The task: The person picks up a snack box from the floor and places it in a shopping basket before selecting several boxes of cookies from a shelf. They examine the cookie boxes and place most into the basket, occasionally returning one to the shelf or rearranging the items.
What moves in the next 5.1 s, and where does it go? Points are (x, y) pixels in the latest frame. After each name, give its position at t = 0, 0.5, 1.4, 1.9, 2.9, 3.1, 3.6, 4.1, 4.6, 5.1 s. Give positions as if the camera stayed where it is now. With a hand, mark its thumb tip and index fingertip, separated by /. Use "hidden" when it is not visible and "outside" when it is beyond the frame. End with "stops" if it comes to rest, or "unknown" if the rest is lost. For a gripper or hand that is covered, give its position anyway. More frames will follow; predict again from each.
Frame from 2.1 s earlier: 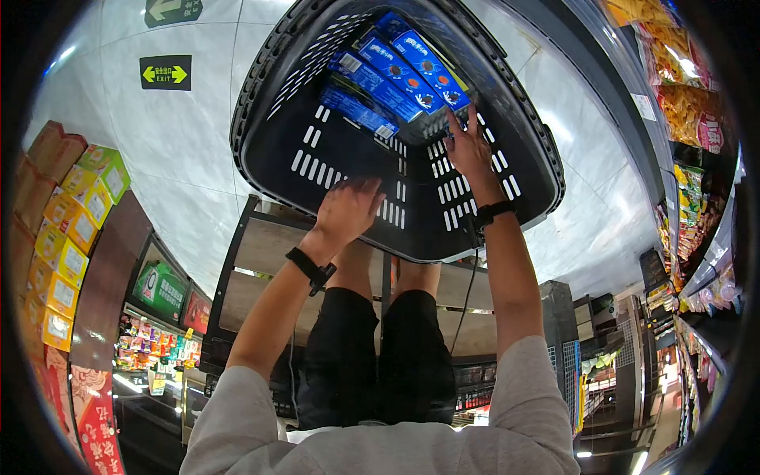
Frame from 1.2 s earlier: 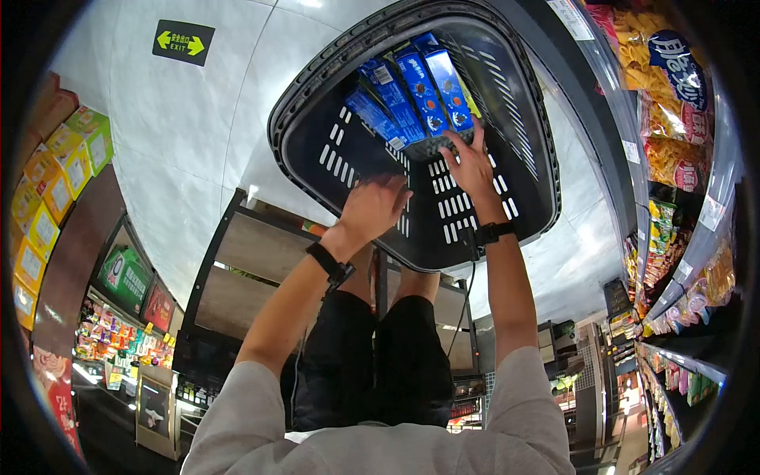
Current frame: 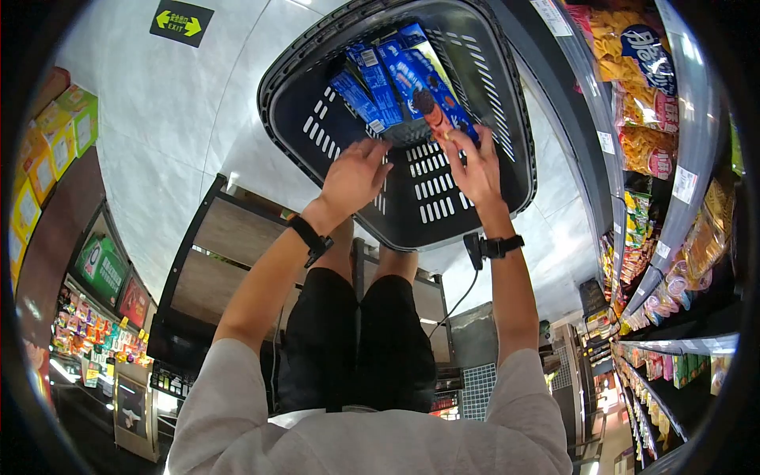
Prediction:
blue chocolate Oreo box: (437, 101) (442, 194) outside (587, 464) hidden hidden hidden hidden hidden hidden
left hand: (389, 166)/(385, 146) (423, 199)/(383, 140) outside outside unknown
right hand: (450, 145)/(451, 131) (482, 274)/(488, 265) outside (569, 470)/(584, 469) unknown

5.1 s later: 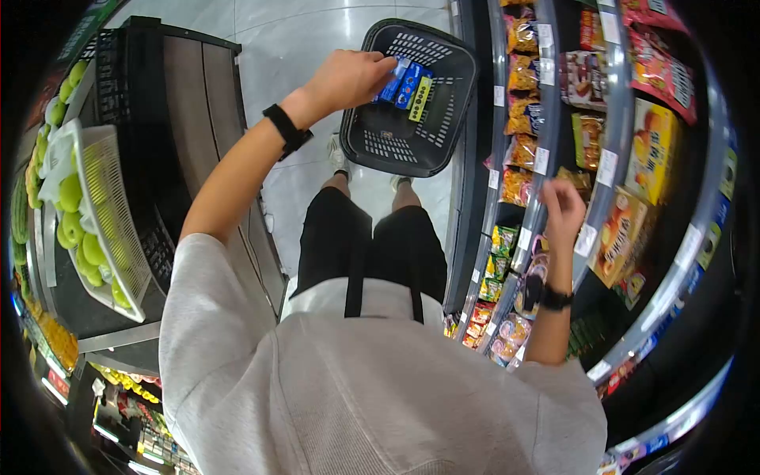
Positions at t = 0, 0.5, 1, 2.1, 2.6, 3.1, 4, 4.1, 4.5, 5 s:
blue chocolate Oreo box: (408, 85) (408, 85) (408, 85) (370, 94) (374, 94) (394, 87) (438, 84) (458, 91) (525, 149) (547, 205)
black plastic shopping basket: (408, 99) (408, 99) (407, 108) (366, 118) (401, 132) stops
left hand: (394, 76)/(391, 66) (402, 103)/(392, 105) (394, 111)/(385, 109) (370, 115)/(363, 105) (372, 118)/(368, 109) (379, 109)/(386, 97) (416, 104)/(408, 82) (437, 108)/(430, 91) (503, 163)/(505, 147) (554, 221)/(562, 203)
right hand: (546, 185)/(545, 190) (457, 110)/(462, 120) (452, 122)/(472, 107) (408, 116)/(412, 109) (417, 109)/(418, 101) (431, 101)/(435, 87) (460, 128)/(473, 120) (474, 145)/(490, 139) (514, 213)/(532, 215) (535, 266)/(555, 271)

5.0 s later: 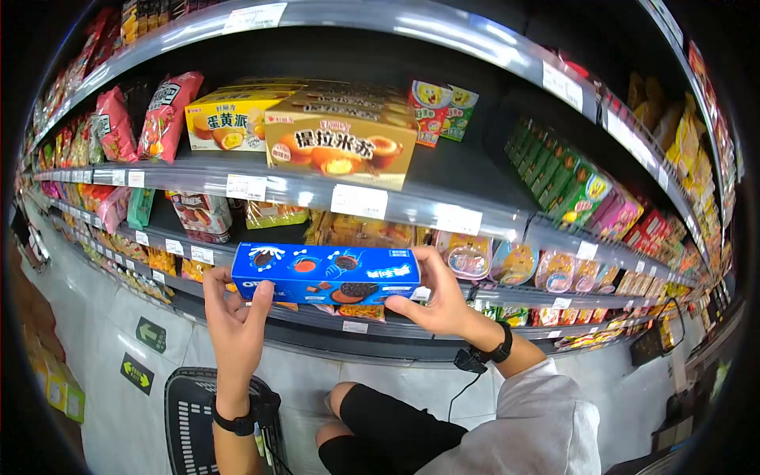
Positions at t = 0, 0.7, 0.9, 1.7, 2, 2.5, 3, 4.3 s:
blue chocolate Oreo box: (325, 274) outside hidden (579, 17) (542, 46) (529, 42) (529, 45) (518, 42)
right hand: (387, 302)/(399, 256) (699, 87)/(646, 44) unknown

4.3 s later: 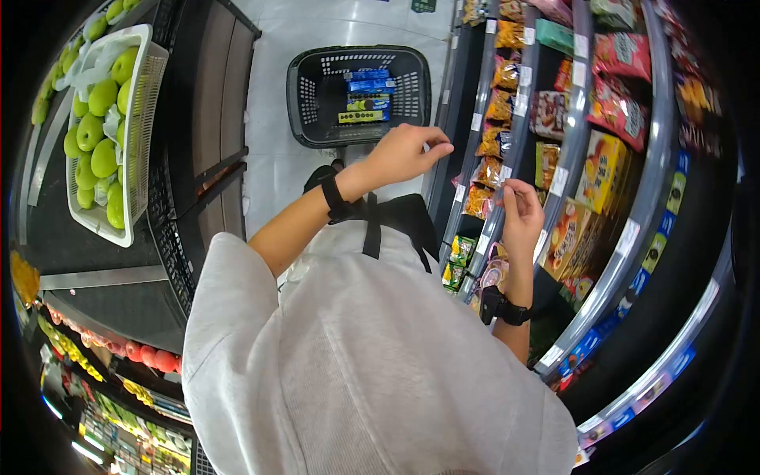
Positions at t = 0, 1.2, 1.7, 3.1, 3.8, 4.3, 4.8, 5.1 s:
blue original Oreo box: (372, 85) (372, 85) (370, 81) (380, 76) (482, 124) (570, 274) (616, 365) (625, 334)
left hand: (449, 151)/(447, 144) (347, 61)/(335, 67) (361, 80)/(348, 85) (349, 68)/(350, 79) (457, 79)/(458, 75) (582, 223)/(593, 211) (631, 351)/(651, 330) (637, 317)/(650, 301)
right hand: (510, 187)/(508, 181) (384, 58)/(391, 59) (380, 77)/(389, 77) (407, 73)/(410, 83) (511, 149)/(508, 157) (563, 308)/(566, 306) (596, 380)/(594, 379) (611, 339)/(612, 348)

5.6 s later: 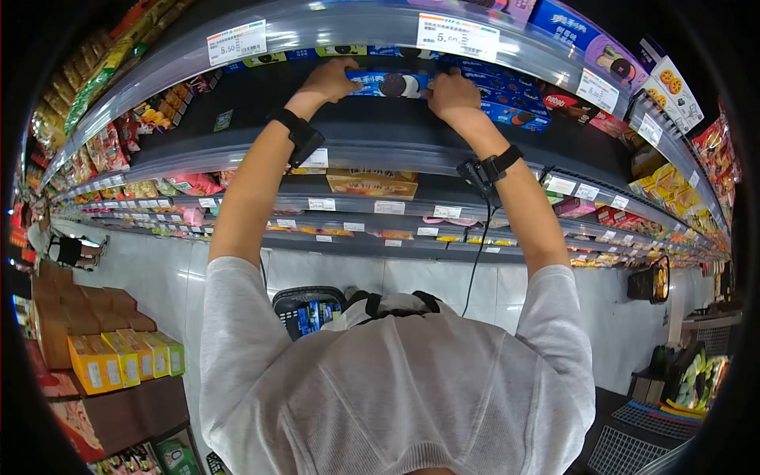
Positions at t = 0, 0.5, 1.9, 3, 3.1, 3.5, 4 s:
blue original Oreo box: (389, 84) (399, 65) (406, 56) stops
left hand: (362, 85)/(355, 64) (359, 66)/(362, 48) (370, 222)/(366, 199) (303, 355)/(305, 356) (299, 358)/(303, 360) (297, 349)/(302, 354) (299, 332)/(306, 337)
right hand: (428, 93)/(438, 83) (403, 93)/(416, 63) (374, 221)/(364, 195) (298, 330)/(304, 327) (302, 323)/(307, 320) (295, 309)/(303, 306) (308, 314)/(312, 307)

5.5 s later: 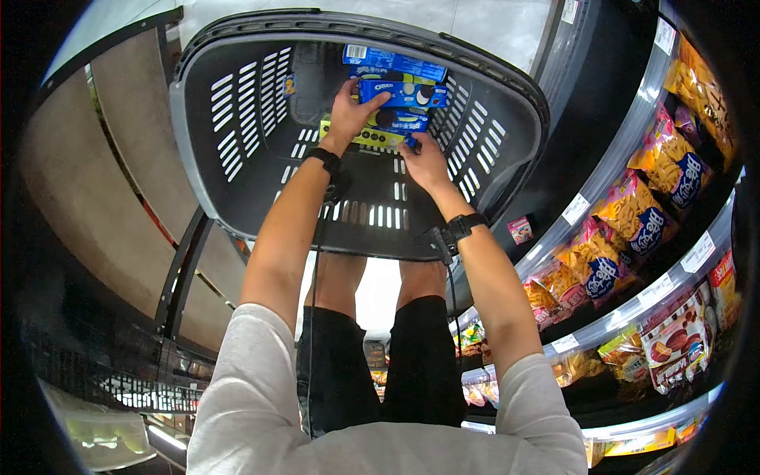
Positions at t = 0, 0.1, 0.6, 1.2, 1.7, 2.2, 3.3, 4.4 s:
blue original Oreo box: (401, 94) (402, 100) (398, 165) outside outside outside outside outside
left hand: (388, 94)/(365, 81) (388, 101)/(362, 84) (344, 170)/(327, 138) outside unknown
right hand: (400, 143)/(416, 135) (406, 146)/(421, 136) (448, 172)/(449, 161) outside outside outside outside outside

